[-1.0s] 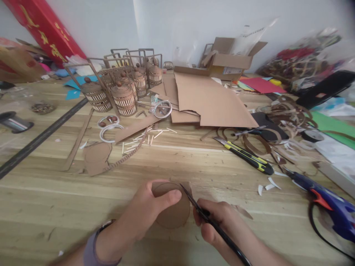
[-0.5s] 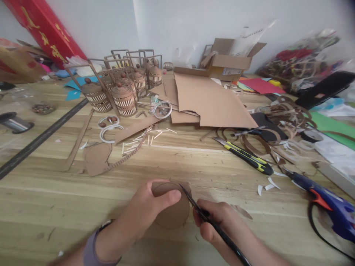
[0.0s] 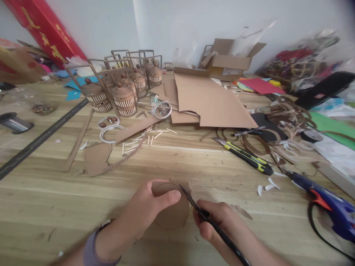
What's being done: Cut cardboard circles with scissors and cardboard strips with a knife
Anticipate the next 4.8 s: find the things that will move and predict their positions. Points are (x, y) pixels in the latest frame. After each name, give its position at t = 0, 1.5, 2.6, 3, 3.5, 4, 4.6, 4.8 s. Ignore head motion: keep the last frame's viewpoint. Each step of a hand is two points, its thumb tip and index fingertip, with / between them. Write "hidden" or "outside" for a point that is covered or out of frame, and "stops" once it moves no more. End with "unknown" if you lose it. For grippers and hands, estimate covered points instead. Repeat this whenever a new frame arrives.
brown cardboard circle: (171, 207) (172, 209) (171, 211) (171, 212) (171, 213) stops
left hand: (179, 191)/(171, 183) (183, 196)/(179, 187) (184, 199)/(183, 192) (183, 201)/(175, 190) (183, 201)/(175, 190) (186, 206)/(187, 201) (185, 207)/(183, 200) (185, 206)/(180, 197)
right hand: (200, 233)/(204, 232) (201, 237)/(204, 232) (199, 243)/(202, 235) (201, 244)/(208, 233) (198, 239)/(207, 235) (198, 246)/(203, 237) (201, 241)/(208, 235) (198, 241)/(207, 235)

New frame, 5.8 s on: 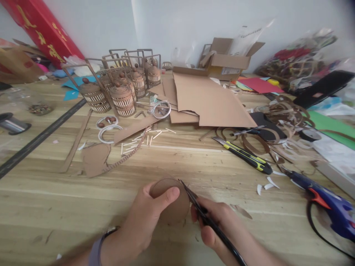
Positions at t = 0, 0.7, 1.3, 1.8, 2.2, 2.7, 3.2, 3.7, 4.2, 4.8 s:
left hand: (181, 187)/(177, 182) (181, 187)/(174, 181) (178, 187)/(169, 181) (180, 188)/(171, 183) (179, 188)/(171, 181) (180, 190)/(172, 185) (180, 187)/(174, 183) (182, 190)/(176, 186) (179, 190)/(169, 184) (181, 191)/(172, 185)
right hand: (204, 238)/(195, 226) (200, 229)/(202, 229) (199, 227)/(202, 230) (197, 227)/(203, 230) (202, 235)/(200, 230) (200, 233)/(203, 231) (199, 233)/(205, 231) (200, 238)/(200, 228) (199, 235)/(204, 231) (202, 244)/(196, 229)

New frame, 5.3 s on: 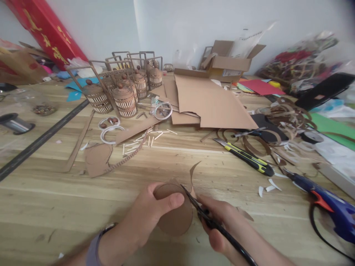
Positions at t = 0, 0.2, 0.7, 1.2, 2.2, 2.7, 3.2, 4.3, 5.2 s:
left hand: (184, 193)/(175, 186) (185, 193)/(178, 186) (183, 192)/(175, 186) (186, 196)/(178, 188) (186, 197)/(177, 189) (185, 197)/(175, 188) (184, 197)/(173, 189) (184, 199)/(173, 190) (186, 201)/(179, 194)
right hand: (217, 252)/(191, 220) (218, 237)/(182, 198) (212, 240)/(199, 233) (211, 244)/(203, 230) (207, 230)/(203, 232) (207, 234)/(206, 234) (206, 234)/(207, 234) (204, 232)/(209, 235) (204, 241)/(208, 235)

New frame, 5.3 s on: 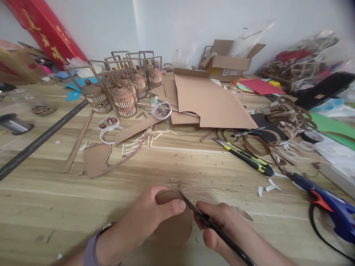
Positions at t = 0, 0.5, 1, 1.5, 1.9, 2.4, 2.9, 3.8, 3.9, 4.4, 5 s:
brown cardboard circle: (172, 217) (172, 218) (172, 218) (172, 218) (172, 217) (172, 215) (173, 203) (172, 209) stops
black scissors: (208, 223) (208, 223) (208, 223) (208, 223) (208, 222) (208, 220) (207, 214) (205, 219) stops
left hand: (185, 201)/(176, 194) (185, 202)/(176, 195) (184, 201)/(176, 194) (185, 202)/(177, 196) (184, 201)/(176, 194) (185, 199)/(179, 191) (184, 191)/(184, 183) (182, 193)/(175, 189) (181, 194)/(175, 189) (182, 194)/(177, 189) (184, 194)/(181, 190)
right hand: (202, 242)/(208, 235) (202, 240)/(208, 235) (202, 242)/(208, 235) (201, 241)/(209, 237) (200, 241)/(210, 237) (198, 235)/(207, 233) (196, 224)/(205, 226) (197, 237)/(199, 233) (193, 233)/(196, 230) (203, 236)/(203, 234) (203, 236)/(204, 233)

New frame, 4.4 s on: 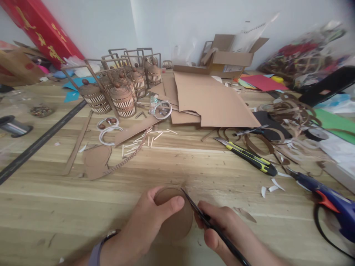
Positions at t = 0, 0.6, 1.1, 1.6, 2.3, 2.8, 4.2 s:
left hand: (184, 197)/(179, 191) (186, 198)/(183, 192) (185, 196)/(178, 188) (183, 196)/(173, 188) (182, 198)/(172, 187) (185, 200)/(180, 192) (185, 203)/(177, 193)

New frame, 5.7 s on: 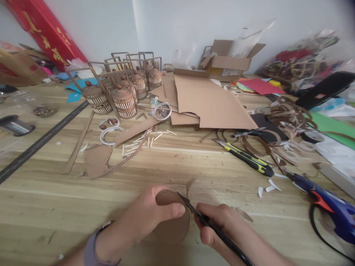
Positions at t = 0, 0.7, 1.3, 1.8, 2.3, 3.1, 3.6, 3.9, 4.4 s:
brown cardboard circle: (171, 218) (173, 204) (172, 210) (173, 212) (173, 212) (173, 213) stops
black scissors: (206, 222) (207, 215) (206, 219) (206, 220) (206, 221) (206, 222) stops
left hand: (187, 207)/(184, 200) (184, 190)/(182, 182) (181, 194)/(173, 185) (182, 196)/(175, 187) (183, 197)/(175, 188) (182, 198)/(176, 190) (181, 199)/(173, 189) (182, 199)/(175, 188) (181, 199)/(171, 188)
right hand: (199, 239)/(208, 236) (196, 223)/(202, 224) (202, 238)/(198, 227) (202, 233)/(202, 232) (202, 235)/(204, 234) (203, 236)/(204, 236) (203, 237)/(205, 235) (202, 237)/(206, 236) (204, 244)/(203, 234)

